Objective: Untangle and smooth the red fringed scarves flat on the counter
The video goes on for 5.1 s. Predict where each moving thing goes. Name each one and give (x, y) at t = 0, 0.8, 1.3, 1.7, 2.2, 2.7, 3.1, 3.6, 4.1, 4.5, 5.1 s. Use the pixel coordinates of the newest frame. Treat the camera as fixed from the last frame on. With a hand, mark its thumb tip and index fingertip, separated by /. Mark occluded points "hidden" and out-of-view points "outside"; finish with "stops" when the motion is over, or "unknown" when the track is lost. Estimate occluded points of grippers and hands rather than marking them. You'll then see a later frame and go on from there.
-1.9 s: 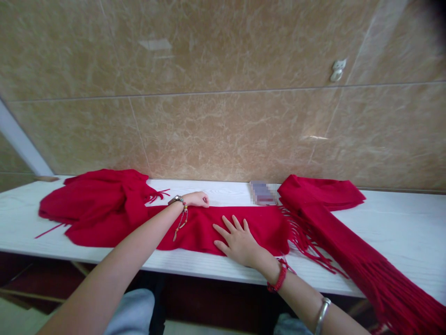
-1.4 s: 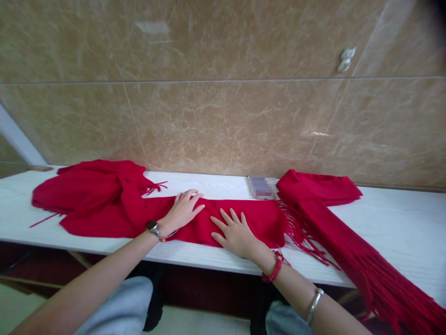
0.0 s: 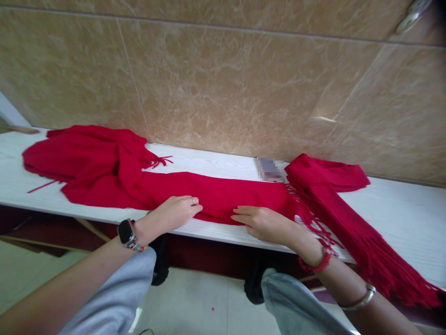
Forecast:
red fringed scarf: (202, 194) (207, 194) (207, 196) (208, 196) (207, 192) (202, 192) (197, 183) (196, 186) stops
left hand: (192, 209)/(199, 212) (198, 212)/(215, 218) (193, 214)/(211, 217) (196, 210)/(211, 216) (219, 217)/(226, 211) (190, 206)/(203, 200) (210, 204)/(220, 201) (213, 213)/(221, 210) (195, 206)/(209, 209) (195, 206)/(202, 210) (198, 209)/(199, 216)
right hand: (248, 223)/(231, 218) (268, 225)/(253, 223) (275, 225)/(262, 224) (278, 221)/(267, 224) (274, 225)/(266, 230) (280, 224)/(269, 213) (267, 223)/(257, 213) (263, 223)/(253, 225) (264, 222)/(256, 225) (270, 218)/(260, 221) (272, 222)/(264, 226)

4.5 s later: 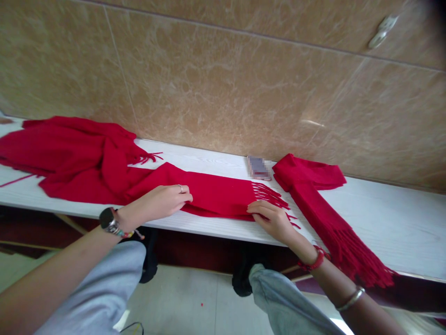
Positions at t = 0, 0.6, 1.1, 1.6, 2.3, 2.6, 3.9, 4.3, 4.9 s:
left hand: (183, 202)/(190, 205) (186, 205)/(187, 211) (185, 206)/(185, 212) (190, 199)/(191, 203) (189, 208)/(190, 214) (200, 214)/(207, 210) (214, 209)/(215, 209) (206, 201)/(209, 203) (213, 197)/(218, 201)
right hand: (254, 213)/(246, 216) (256, 217)/(249, 220) (260, 216)/(251, 218) (255, 211)/(245, 212) (266, 220)/(259, 224) (255, 224)/(244, 214) (236, 208)/(235, 210) (263, 204)/(256, 205) (244, 214)/(238, 188)

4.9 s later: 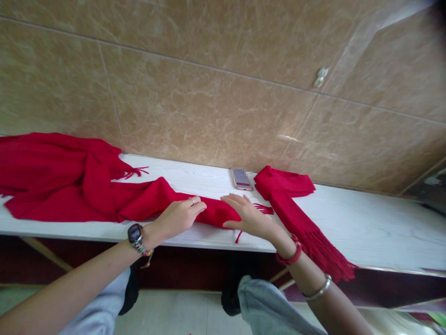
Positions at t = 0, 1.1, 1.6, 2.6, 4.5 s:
red fringed scarf: (171, 197) (184, 193) (182, 195) (188, 196) (181, 222)
left hand: (198, 209)/(203, 213) (168, 181)/(173, 180) (166, 187)/(164, 188) (150, 167)/(149, 176) (145, 211)/(149, 210)
right hand: (226, 224)/(221, 200) (244, 161)/(248, 171) (243, 170)/(242, 177) (241, 178)/(242, 183) (245, 224)/(240, 223)

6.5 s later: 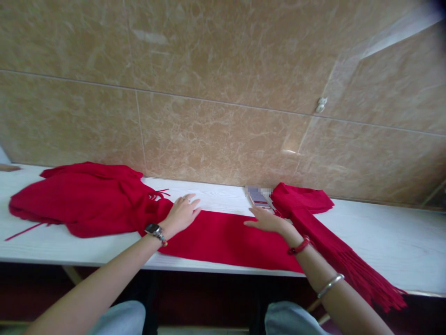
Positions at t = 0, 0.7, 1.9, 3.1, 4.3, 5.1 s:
red fringed scarf: (202, 236) (204, 239) (186, 233) (175, 225) (179, 225) (175, 226)
left hand: (197, 208)/(199, 202) (200, 220)/(199, 209) (159, 215)/(160, 208) (219, 223)/(221, 213) stops
right hand: (243, 225)/(245, 211) (208, 227)/(208, 212) (257, 217)/(253, 211) (269, 223)/(262, 227) (274, 243)/(264, 242) (293, 236)/(288, 239)

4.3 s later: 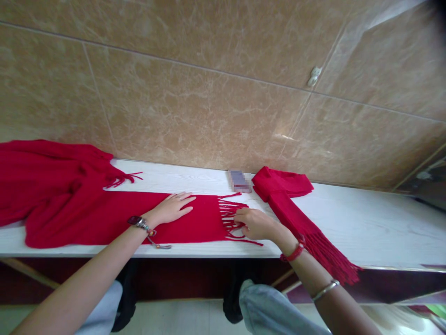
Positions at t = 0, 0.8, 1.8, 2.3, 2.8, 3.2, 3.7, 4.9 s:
red fringed scarf: (143, 212) (140, 213) (142, 211) (141, 212) (140, 212) (140, 211) (142, 212) (150, 221)
left hand: (193, 208)/(196, 198) (193, 208)/(197, 198) (194, 211)/(202, 201) (194, 211)/(201, 202) (194, 211)/(201, 202) (194, 211)/(201, 202) (194, 211)/(200, 202) (179, 196)/(184, 195)
right hand: (245, 228)/(236, 227) (266, 221)/(261, 223) (221, 210)/(217, 207) (226, 199)/(221, 200) (233, 196)/(230, 196) (232, 206)/(235, 202) (225, 215)/(224, 205) (197, 246)/(188, 237)

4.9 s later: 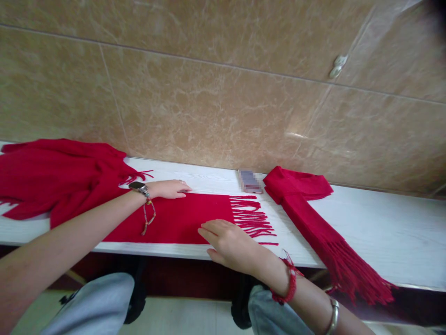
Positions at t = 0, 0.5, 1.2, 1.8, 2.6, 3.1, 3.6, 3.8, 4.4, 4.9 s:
red fringed scarf: (160, 219) (152, 218) (151, 216) (161, 209) (212, 210) (188, 205) (185, 209) (181, 211) (161, 213) (154, 215)
left hand: (188, 195)/(193, 193) (160, 195)/(156, 195) (167, 194)/(167, 195) (173, 181)/(175, 181) (243, 186)/(247, 186) (192, 177)/(196, 178) (190, 178)/(193, 174) (165, 184)/(166, 171) (87, 205)/(105, 193) (106, 219)/(114, 221)
right hand: (207, 248)/(198, 238) (172, 244)/(164, 243) (164, 239)/(165, 242) (175, 224)/(173, 230) (271, 228)/(259, 219) (246, 223)/(239, 206) (259, 232)/(250, 225) (255, 223)/(249, 209) (223, 222)/(219, 207) (182, 242)/(175, 222)

